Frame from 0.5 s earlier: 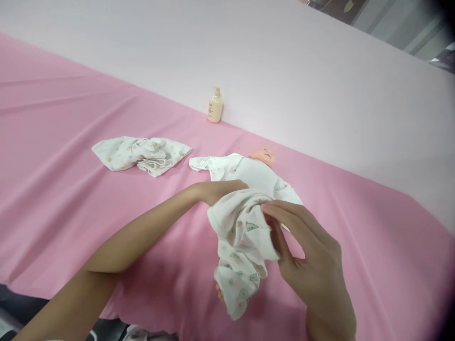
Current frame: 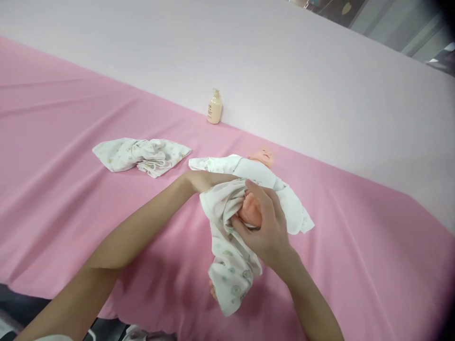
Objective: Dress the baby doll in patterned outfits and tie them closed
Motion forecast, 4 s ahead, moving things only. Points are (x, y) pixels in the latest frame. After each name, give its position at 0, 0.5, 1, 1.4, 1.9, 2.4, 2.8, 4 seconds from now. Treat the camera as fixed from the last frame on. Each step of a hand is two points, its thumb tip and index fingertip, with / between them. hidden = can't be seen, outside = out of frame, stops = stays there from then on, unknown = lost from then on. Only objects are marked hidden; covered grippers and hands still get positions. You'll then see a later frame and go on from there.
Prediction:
white patterned baby pants: (230, 241) (236, 220) (228, 229) (229, 231) (229, 240) (230, 231) (231, 230) (234, 211)
left hand: (230, 210)/(239, 199) (226, 207)/(237, 200) (212, 200)/(227, 190) (246, 209)/(253, 204) (252, 184)/(251, 181) (241, 176)/(227, 178) (236, 181)/(228, 186) (234, 167)/(230, 167)
right hand: (238, 211)/(245, 183) (236, 230)/(225, 232) (196, 265)/(180, 269) (184, 288)/(193, 279) (250, 198)/(249, 206) (262, 190)/(264, 193) (263, 191)/(273, 199) unknown

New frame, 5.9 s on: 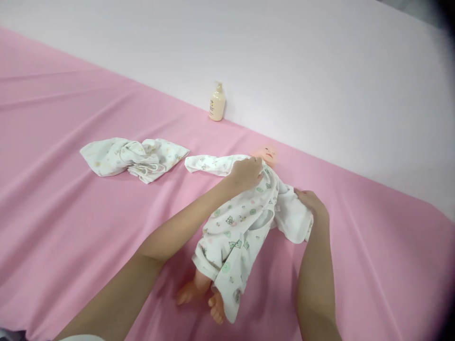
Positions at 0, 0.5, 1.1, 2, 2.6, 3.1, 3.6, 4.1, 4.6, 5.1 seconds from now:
white patterned long-sleeve baby shirt: (255, 187) (256, 189) (253, 193) (249, 191) (252, 197) (256, 188) (260, 179) (261, 180) (259, 181) (257, 180)
left hand: (260, 174)/(257, 171) (252, 168)/(263, 161) (246, 168)/(263, 167) (231, 165)/(231, 156) (261, 177)/(262, 180) (255, 159)/(253, 158) (255, 155)/(256, 157) (258, 156)/(260, 155) (260, 161)/(263, 157) (259, 161)/(263, 157)
right hand: (293, 191)/(293, 199) (296, 176)/(300, 161) (268, 175)/(270, 169) (264, 175)/(263, 169) (268, 173)/(265, 169) (262, 163)/(264, 164) (274, 169)/(267, 165) (276, 162)/(270, 158) (269, 162)/(266, 155) (267, 161)/(267, 154)

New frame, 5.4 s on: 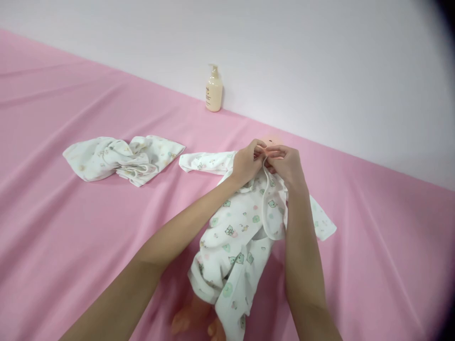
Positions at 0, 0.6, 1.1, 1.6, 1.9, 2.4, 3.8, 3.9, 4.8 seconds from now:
left hand: (262, 156)/(267, 149) (259, 154)/(265, 151) (263, 157)/(265, 150) (260, 158)/(265, 147) (259, 159)/(270, 146) (256, 158)/(266, 148) (255, 171)/(261, 170) (259, 170)/(260, 164) (261, 173)/(266, 174)
right hand: (269, 159)/(266, 151) (265, 156)/(269, 147) (265, 160)/(271, 152) (265, 160)/(268, 154) (265, 159)/(272, 150) (264, 158)/(265, 151) (267, 175)/(260, 181) (270, 175)/(262, 178) (272, 173)/(269, 176)

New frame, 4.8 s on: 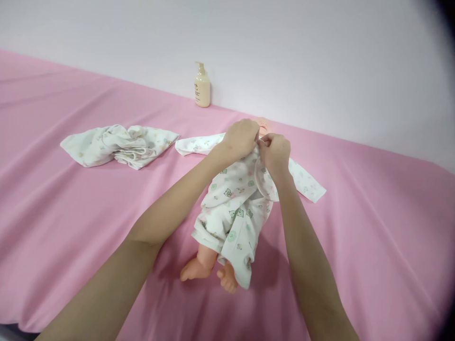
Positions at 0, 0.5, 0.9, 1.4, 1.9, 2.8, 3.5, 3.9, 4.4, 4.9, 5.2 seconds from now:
white patterned long-sleeve baby shirt: (249, 164) (246, 164) (246, 164) (247, 164) (247, 164) (247, 163) (248, 162) (246, 160) (250, 152) (249, 160) (253, 157)
left hand: (250, 140)/(254, 143) (253, 147)/(258, 148) (252, 147)/(257, 140) (250, 147)/(259, 138) (251, 140)/(255, 141) (246, 139)/(257, 140) (257, 140)/(257, 143) (250, 134)/(257, 135) (250, 158)/(256, 155) (245, 164)/(249, 160) (254, 165)/(257, 161)
right hand: (260, 143)/(258, 146) (260, 144)/(259, 149) (262, 147)/(258, 152) (254, 147)/(257, 148) (257, 144)/(252, 149) (260, 151)/(258, 144) (260, 156)/(257, 149) (247, 170)/(249, 163) (255, 172)/(256, 172) unknown

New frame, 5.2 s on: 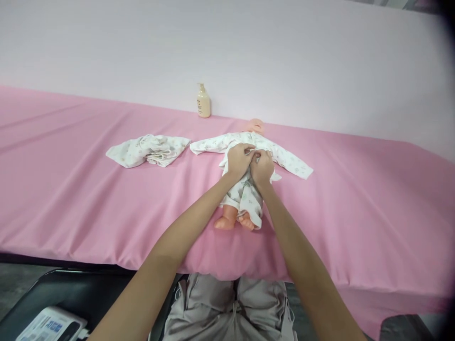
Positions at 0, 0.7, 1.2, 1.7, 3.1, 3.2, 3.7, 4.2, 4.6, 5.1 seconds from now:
white patterned long-sleeve baby shirt: (252, 146) (253, 149) (253, 147) (252, 147) (249, 146) (249, 145) (250, 144) (246, 141) (245, 145) (247, 158)
left hand: (254, 151)/(255, 148) (251, 152)/(256, 148) (252, 153)/(254, 147) (250, 155)/(253, 155) (237, 149)/(234, 149) (238, 152)/(234, 148) (230, 147)/(238, 145) (241, 167)/(241, 168) (264, 162)/(260, 166) (250, 129)/(248, 136)
right hand: (258, 153)/(255, 154) (259, 153)/(254, 153) (255, 154)/(253, 155) (256, 154)/(254, 155) (249, 163)/(248, 152) (249, 162)/(248, 152) (253, 165)/(246, 154) (250, 164)/(238, 161) (249, 130)/(246, 135) (255, 132)/(251, 135)

